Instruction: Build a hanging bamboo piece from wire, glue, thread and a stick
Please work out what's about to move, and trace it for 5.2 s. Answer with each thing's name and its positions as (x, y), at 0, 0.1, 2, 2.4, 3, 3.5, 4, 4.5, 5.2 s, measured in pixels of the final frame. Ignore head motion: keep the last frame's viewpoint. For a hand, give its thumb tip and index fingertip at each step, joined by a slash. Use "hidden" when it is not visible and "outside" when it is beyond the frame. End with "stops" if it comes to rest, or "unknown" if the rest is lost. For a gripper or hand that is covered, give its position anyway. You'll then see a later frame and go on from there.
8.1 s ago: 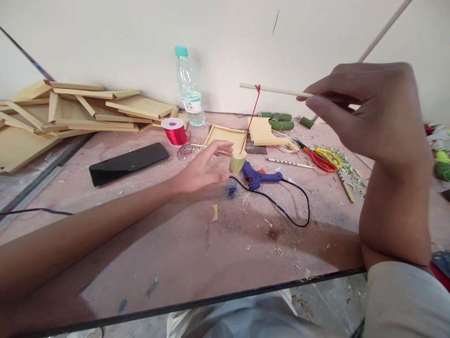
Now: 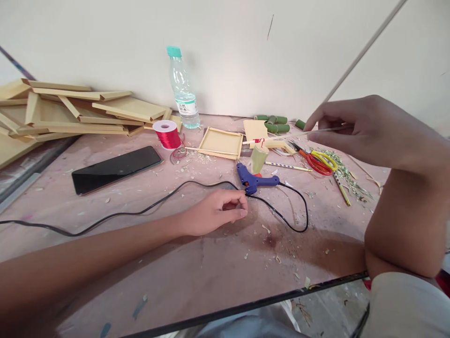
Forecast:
wooden stick with red thread: (302, 134) (303, 134) hidden (317, 112) (321, 101) (323, 86) (341, 68) (340, 62) (316, 78)
pale green bamboo tube with paper cap: (258, 159) (259, 162) hidden (281, 124) (284, 144) (281, 141) (277, 137) (261, 107) (226, 43)

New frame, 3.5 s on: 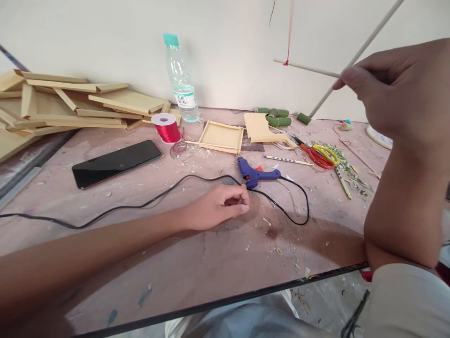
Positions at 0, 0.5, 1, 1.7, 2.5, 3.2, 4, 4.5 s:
wooden stick with red thread: (329, 74) (349, 53) (348, 46) (321, 65) (312, 71) (308, 69) (311, 75) (310, 61)
pale green bamboo tube with paper cap: (283, 133) (279, 130) (263, 96) (229, 28) (298, 88) (320, 115) (206, 127) (217, 107)
right hand: (352, 71)/(337, 80) (368, 57)/(349, 66) (365, 58)/(344, 71) (345, 66)/(328, 80) (324, 75)/(314, 89) (323, 76)/(316, 90) (328, 77)/(319, 90) (341, 71)/(335, 88)

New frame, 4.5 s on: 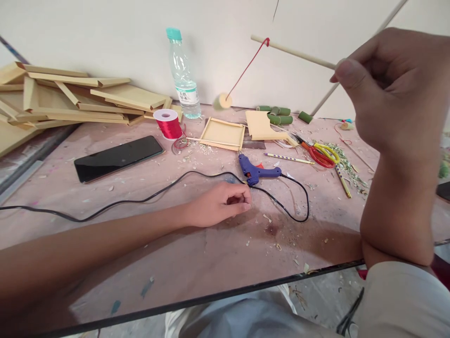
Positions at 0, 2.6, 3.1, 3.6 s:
pale green bamboo tube with paper cap: (222, 101) hidden (330, 125) (330, 125)

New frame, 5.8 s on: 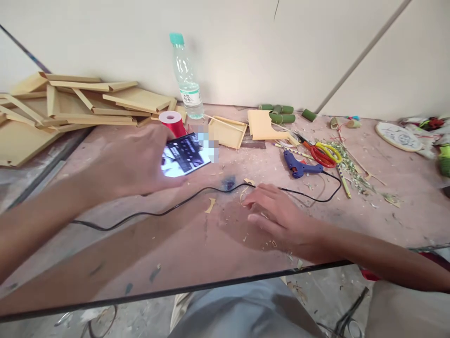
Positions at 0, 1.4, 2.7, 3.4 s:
black smartphone: (181, 156) (218, 166) (222, 172) (220, 174)
left hand: (191, 177)/(175, 147) (218, 184)/(224, 164) (226, 185)/(222, 163) (224, 180)/(222, 167)
right hand: (249, 217)/(246, 212) (239, 169)/(233, 167) (236, 189)/(238, 157) (238, 177)/(240, 157)

